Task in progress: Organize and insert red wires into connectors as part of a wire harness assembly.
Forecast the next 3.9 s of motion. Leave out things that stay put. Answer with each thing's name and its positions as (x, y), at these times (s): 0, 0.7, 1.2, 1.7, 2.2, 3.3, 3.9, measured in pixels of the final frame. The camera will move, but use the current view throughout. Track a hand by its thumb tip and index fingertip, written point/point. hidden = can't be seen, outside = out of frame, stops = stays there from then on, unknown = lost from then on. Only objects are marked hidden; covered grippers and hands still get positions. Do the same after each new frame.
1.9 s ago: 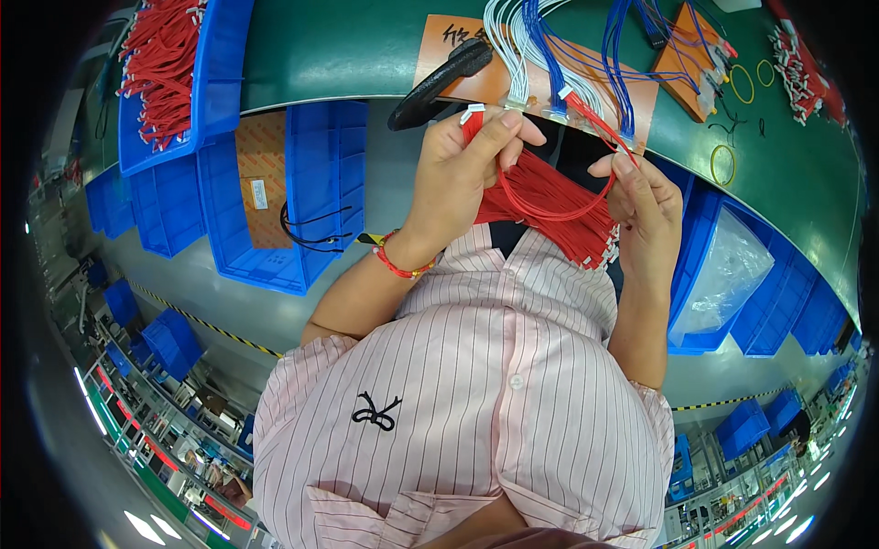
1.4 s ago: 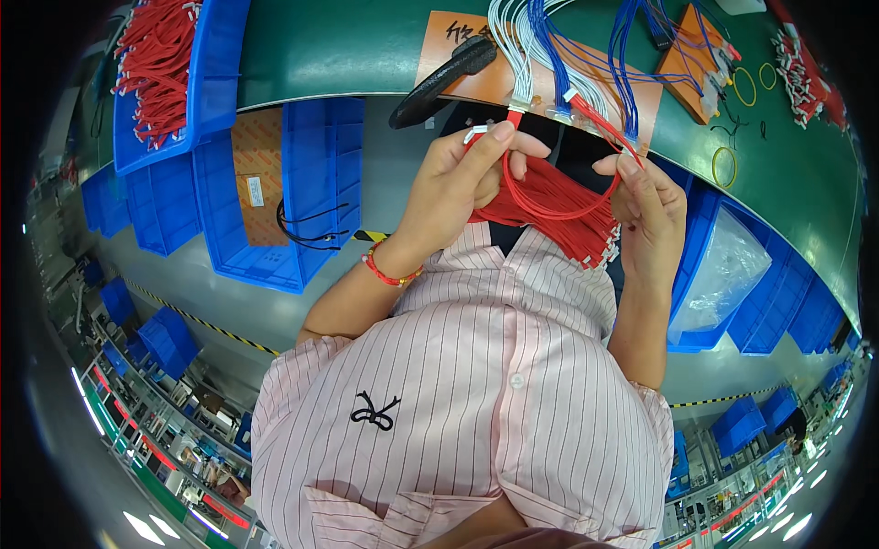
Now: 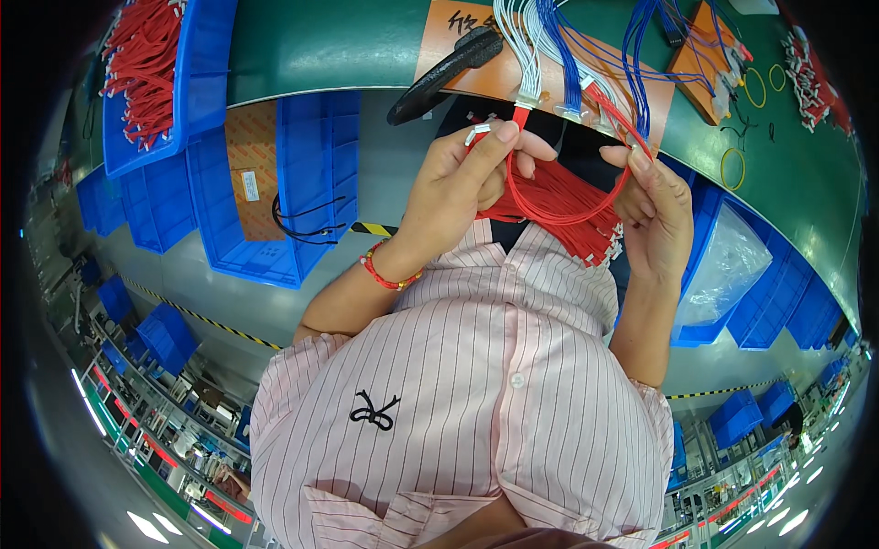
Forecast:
bundle of red wires with white connectors: (536, 192) (538, 198) (535, 187) (528, 188) (536, 192) (522, 198) (509, 204)
red cable with white connectors: hidden hidden hidden (571, 210) (563, 217) (565, 230) hidden
left hand: (506, 125)/(545, 153) (531, 108)/(564, 155) (525, 140)/(554, 151) (515, 115)/(540, 140) (509, 104)/(548, 125) (527, 102)/(560, 141) (496, 170)/(525, 187)
right hand: (643, 154)/(610, 149) (638, 155)/(599, 153) (560, 213)/(562, 193) (648, 208)/(627, 191) (633, 163)/(604, 155) (563, 167)/(559, 158) (557, 182)/(553, 186)

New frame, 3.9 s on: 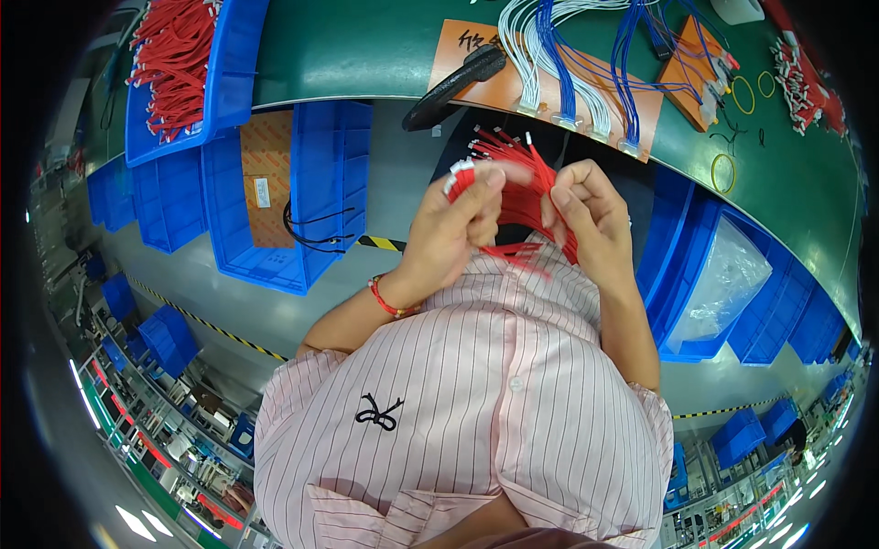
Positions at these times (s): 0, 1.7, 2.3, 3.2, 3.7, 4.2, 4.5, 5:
bundle of red wires with white connectors: (511, 209) (532, 201) (534, 201) (523, 225) (525, 197) (516, 199) (511, 202) (526, 228)
left hand: (499, 176)/(526, 193) (488, 124)/(534, 143) (512, 117)/(555, 151) (524, 159)/(551, 206) (524, 121)/(552, 160) (522, 115)/(546, 159) (517, 114)/(559, 151) (543, 174)/(563, 226)
right hand: (555, 189)/(552, 193) (627, 165)/(599, 159) (638, 167)/(603, 157) (550, 162)/(553, 157) (549, 174)/(556, 172) (549, 174)/(556, 172) (566, 173)/(570, 174) (566, 172)/(571, 172)

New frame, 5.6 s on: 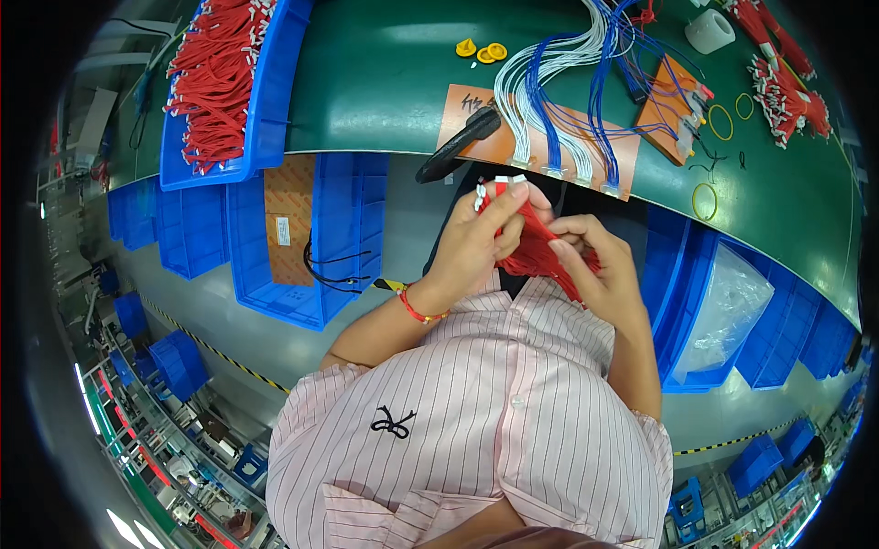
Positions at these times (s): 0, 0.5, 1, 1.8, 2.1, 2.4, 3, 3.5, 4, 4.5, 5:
bundle of red wires with white connectors: (529, 240) (523, 236) (533, 241) (534, 245) (514, 244) (514, 239) (510, 248) (526, 238) stops
red cable with white connectors: hidden (559, 259) (551, 257) (557, 266) (559, 264) (561, 266) (546, 268) (628, 243) (652, 216) (644, 205) (646, 206)
left hand: (520, 189)/(545, 210) (514, 173)/(534, 196) (499, 171)/(536, 184) (517, 170)/(549, 195) (527, 164)/(557, 195) (528, 177)/(553, 223) (513, 217)/(527, 222) (498, 178)/(518, 198) (515, 176)/(530, 194) (514, 176)/(529, 193) (512, 171)/(532, 184)
right hand: (560, 244)/(558, 230) (626, 240)/(606, 234) (604, 207)/(583, 213) (622, 204)/(589, 204) (520, 208)/(518, 189) (512, 206)/(506, 190) (549, 224)/(536, 213) (612, 247)/(598, 243) (622, 226)/(600, 214) (610, 204)/(593, 208) (617, 201)/(592, 201)

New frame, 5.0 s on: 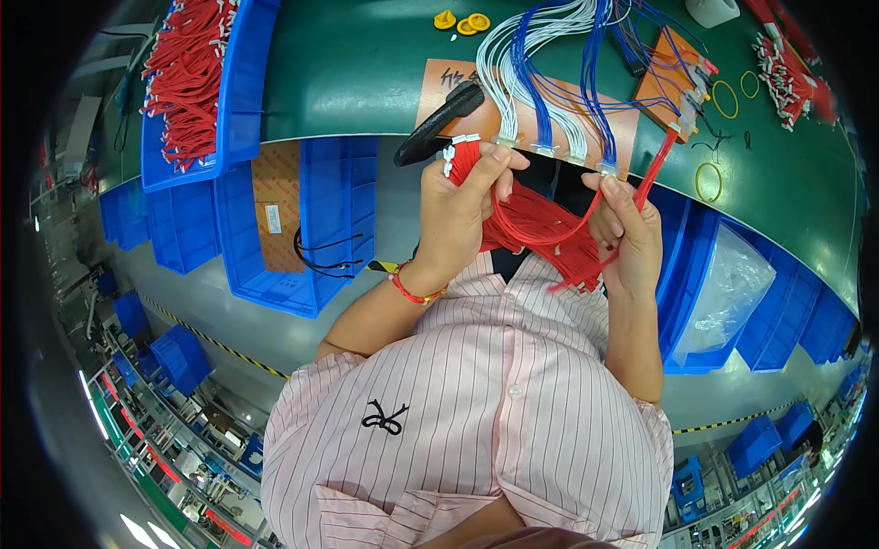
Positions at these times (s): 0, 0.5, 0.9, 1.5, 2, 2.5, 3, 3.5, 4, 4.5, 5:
red cable with white connectors: (646, 185) (618, 183) (606, 222) (639, 234) (625, 195) (619, 177) (623, 176) (634, 167) (615, 154) (606, 179) (617, 162)
red cable with white connectors: hidden hidden hidden (548, 225) (541, 237) (541, 240) (545, 239) (553, 237) (550, 243) (549, 257) (548, 243)
left hand: (498, 150)/(522, 162) (506, 142)/(539, 180) (513, 167)/(546, 191) (484, 163)/(494, 185) (499, 154)/(516, 171) (495, 157)/(518, 165) (498, 156)/(518, 168) (495, 149)/(522, 159) (508, 143)/(541, 180) (508, 162)/(547, 195) (508, 161)/(543, 188)
right hand: (614, 180)/(587, 179) (602, 184)/(576, 183) (578, 211)/(563, 207) (617, 238)/(596, 228) (599, 200)/(578, 197) (600, 187)/(583, 184) (604, 185)/(588, 185) (621, 183)/(596, 182) (607, 177)/(578, 178) (600, 205)/(567, 210) (609, 184)/(576, 192)

